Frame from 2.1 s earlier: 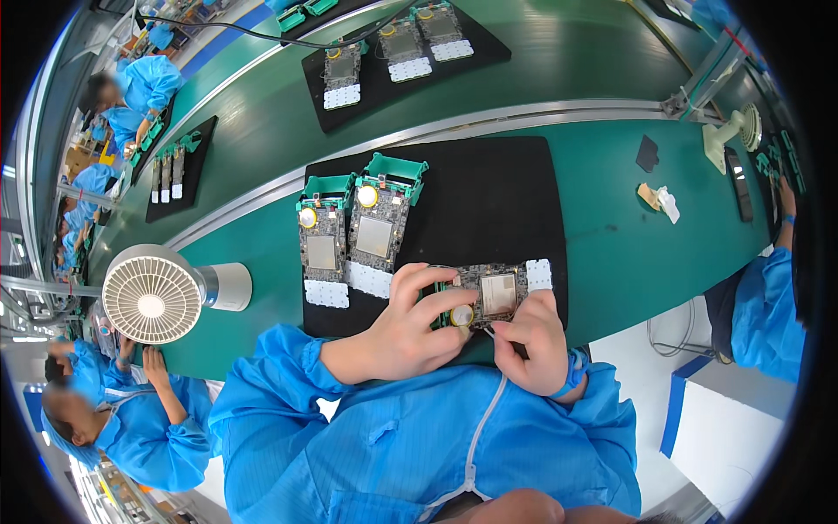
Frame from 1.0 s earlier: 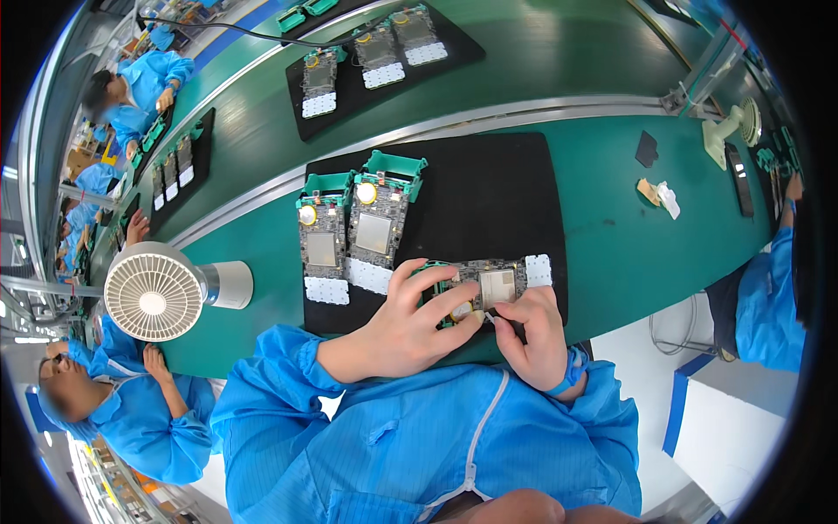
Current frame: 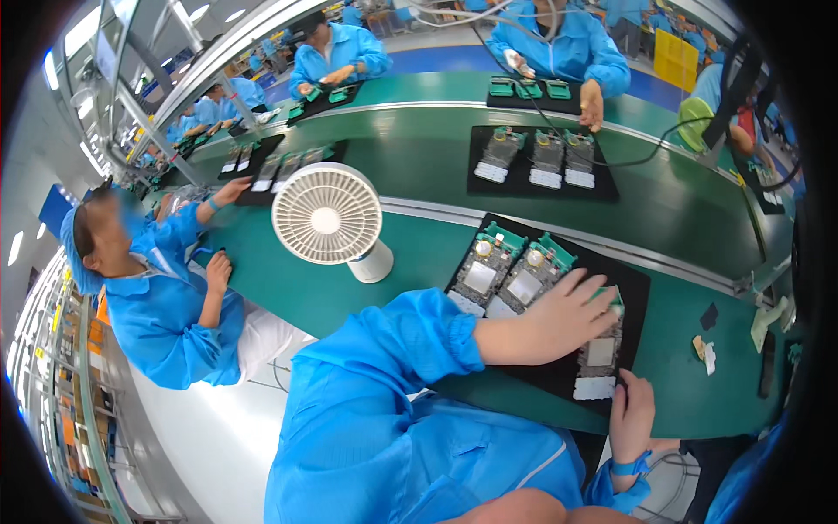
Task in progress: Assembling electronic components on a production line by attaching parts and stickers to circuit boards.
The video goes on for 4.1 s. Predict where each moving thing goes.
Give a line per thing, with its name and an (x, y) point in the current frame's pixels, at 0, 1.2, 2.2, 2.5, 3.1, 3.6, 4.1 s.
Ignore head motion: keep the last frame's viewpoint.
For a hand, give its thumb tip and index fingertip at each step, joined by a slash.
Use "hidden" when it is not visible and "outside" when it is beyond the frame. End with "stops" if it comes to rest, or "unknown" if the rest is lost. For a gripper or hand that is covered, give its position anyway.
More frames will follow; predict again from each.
circuit board with green end cap: (601, 348) (593, 333) (593, 342) (592, 345) (591, 345) (596, 344) (599, 333)
small black tool with white tip: hidden (583, 347) (586, 366) (587, 372) (585, 373) (636, 350) (633, 348)
left hand: (586, 328)/(612, 311) (578, 355)/(584, 352) (579, 354)/(584, 350) (578, 356)/(580, 352) (576, 356)/(578, 351) (577, 358)/(592, 346) (568, 369)/(579, 350)
right hand: (623, 388)/(624, 371) (585, 349)/(594, 339) (596, 379)/(596, 364) (580, 397)/(576, 379) (576, 402)/(573, 384) (630, 367)/(627, 360) (623, 367)/(626, 357)

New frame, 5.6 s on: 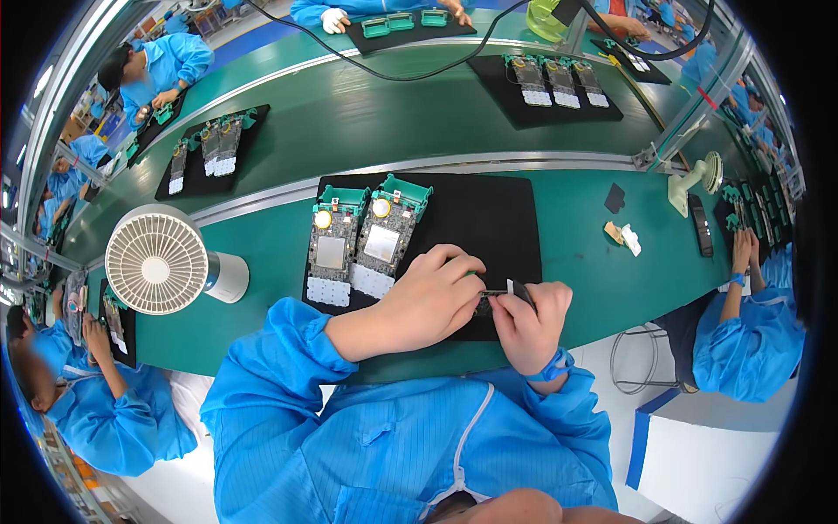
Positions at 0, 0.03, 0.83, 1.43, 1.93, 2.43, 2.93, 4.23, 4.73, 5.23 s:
circuit board with green end cap: (492, 293) (492, 293) (505, 297) (504, 297) (504, 300) (504, 299) (494, 299) (461, 217) (461, 217) (422, 222)
small black tool with white tip: (519, 291) (517, 292) (488, 308) (485, 306) (487, 309) (485, 306) (530, 271) hidden (539, 237) (561, 238)
black foam tray: (426, 253) (426, 253) (426, 253) (426, 253) (426, 253) (426, 253) (426, 253) (402, 228) (397, 217) (391, 215)
right hand: (496, 304)/(500, 299) (497, 303)/(500, 299) (485, 317)/(488, 305) (479, 313)/(482, 307) (483, 315)/(484, 306) (480, 315)/(488, 301) (506, 309)/(517, 287) (527, 230)/(537, 232) (534, 223)/(539, 227) (553, 226)/(557, 231)

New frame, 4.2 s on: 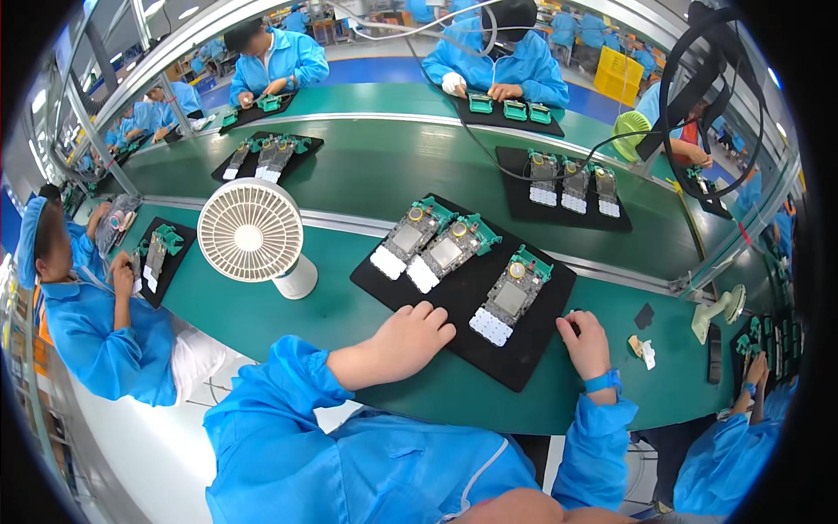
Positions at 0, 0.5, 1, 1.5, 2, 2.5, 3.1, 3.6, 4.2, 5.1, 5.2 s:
circuit board with green end cap: (512, 296) (512, 296) (481, 289) (436, 226) (433, 211) (406, 180) (376, 153) (327, 150) stops
small black tool with white tip: hidden (569, 331) (588, 335) (595, 343) (596, 339) (591, 335) (590, 337) (591, 342) (596, 329) (626, 399) (626, 401)
black foam tray: (465, 288) (461, 278) (466, 275) (445, 227) (435, 209) (378, 179) (344, 156) (304, 155) stops
black foam tray: (566, 189) (566, 189) (566, 189) (566, 189) (566, 189) (566, 189) (566, 189) (527, 171) (529, 200) (538, 341) (539, 341)
circuit board with green end cap: (543, 178) (543, 178) (543, 178) (543, 178) (543, 178) (543, 178) (543, 178) (543, 178) (516, 196) (523, 337) (523, 337)
left hand: (433, 347)/(443, 338) (536, 363)/(541, 350) (488, 361)/(497, 346) (414, 291)/(420, 275) (434, 270)/(427, 253) (440, 213)/(436, 210) (424, 161)/(422, 162) (476, 165)/(462, 163) (488, 214)/(461, 198) (469, 343)/(461, 285) (469, 346)/(463, 288)
right hand: (562, 321)/(570, 326) (569, 317)/(572, 323) (585, 323)/(586, 328) (592, 334)/(594, 338) (594, 332)/(596, 337) (591, 327)/(594, 333) (592, 327)/(596, 333) (591, 330)/(594, 336) (598, 321)/(600, 324) (629, 403)/(638, 388) (628, 406)/(640, 390)

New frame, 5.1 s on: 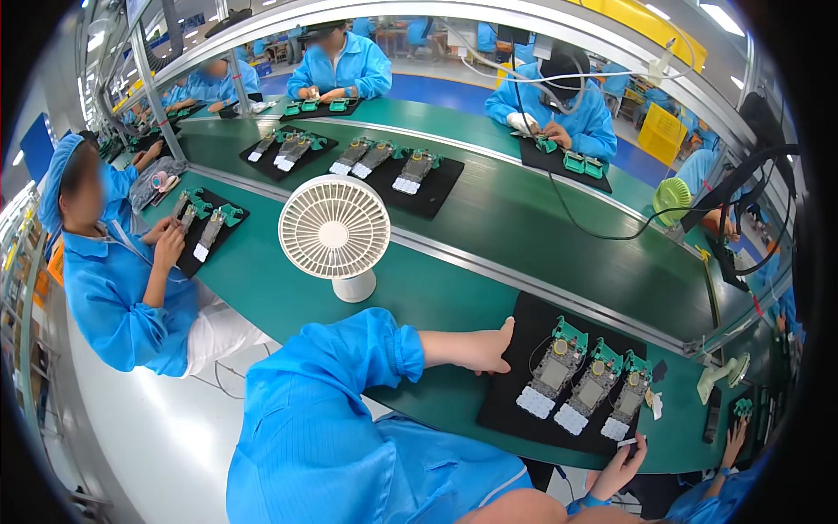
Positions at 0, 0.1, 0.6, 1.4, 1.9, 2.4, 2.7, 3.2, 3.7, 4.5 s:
small black tool with white tip: (627, 443) (627, 444) (622, 423) (596, 411) (608, 402) (596, 402) (589, 401) (600, 406) stops
circuit board with green end cap: (554, 372) (554, 373) (534, 371) (527, 368) (524, 369) (536, 372) (536, 373) (537, 372) (537, 368) (528, 368)
left hand: (506, 370)/(506, 317) (505, 372)/(507, 320) (490, 363)/(496, 314) (525, 364)/(520, 354) (522, 368)/(516, 358) (529, 369)/(523, 359) (529, 373)/(522, 362) (530, 372)/(523, 362) (528, 369)/(523, 358) (522, 367)/(516, 356)
right hand: (629, 447)/(638, 434) (628, 449)/(641, 436) (612, 430)/(636, 417) (546, 420)/(594, 404) (559, 419)/(611, 394) (607, 412)/(647, 392) (556, 416)/(594, 389) stops

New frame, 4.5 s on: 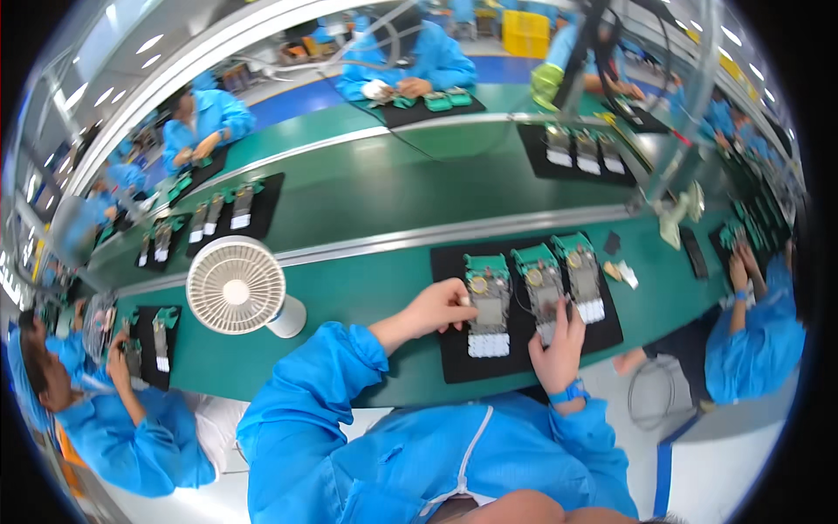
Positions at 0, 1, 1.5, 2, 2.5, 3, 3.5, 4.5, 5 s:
small black tool with white tip: (568, 309) (518, 341) (518, 342) (514, 341) (518, 342) (522, 343) (520, 343) (512, 336) (521, 321)
left hand: (475, 314)/(464, 307) (488, 342)/(483, 330) (491, 345)/(492, 338) (488, 345)/(486, 338) (480, 341)/(480, 330) (405, 394)/(422, 410) (404, 446)/(402, 448) (466, 286)/(463, 277) (459, 292)/(467, 279)
right hand: (540, 337)/(562, 299) (512, 344)/(517, 326) (512, 345)/(516, 326) (510, 345)/(514, 327) (506, 349)/(506, 330) (515, 348)/(519, 329) (515, 349)/(517, 330) (484, 370)/(506, 347) (504, 346)/(516, 338)

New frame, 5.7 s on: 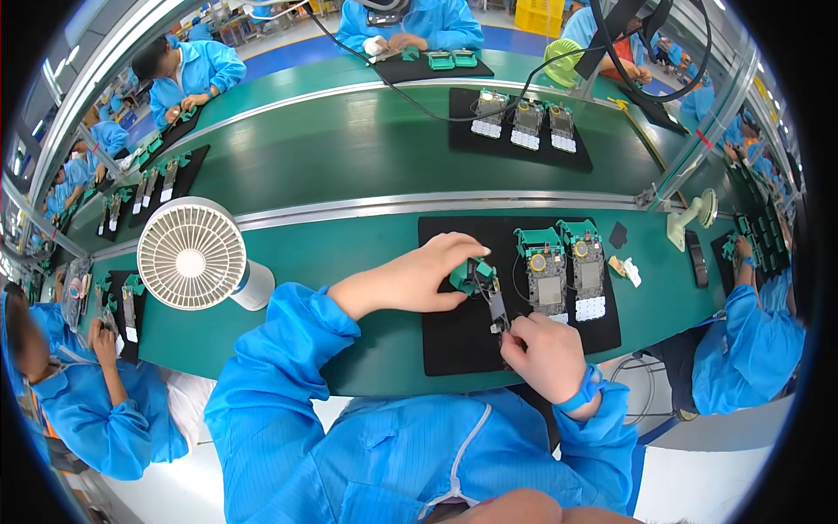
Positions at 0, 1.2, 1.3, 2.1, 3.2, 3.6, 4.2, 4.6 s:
small black tool with white tip: (504, 326) (523, 299) (517, 303) (504, 291) hidden (536, 293) (529, 309) (495, 317)
circuit board with green end cap: (492, 296) (491, 330) (491, 331) (497, 322) (494, 328) (468, 332) (483, 318) (488, 324)
left hand: (459, 296)/(489, 252) (475, 307)/(489, 281) (476, 307)/(489, 282) (468, 294)/(497, 277) (472, 306)/(497, 282) (446, 310)/(444, 280) (443, 333)/(466, 277) (460, 350)/(478, 294)
right hand: (510, 340)/(518, 342) (522, 305)/(521, 281) (518, 313)/(515, 289) (482, 326)/(496, 307) (499, 297)/(504, 296) (511, 318)/(529, 301) (511, 347)/(525, 321) (472, 358)/(481, 342)

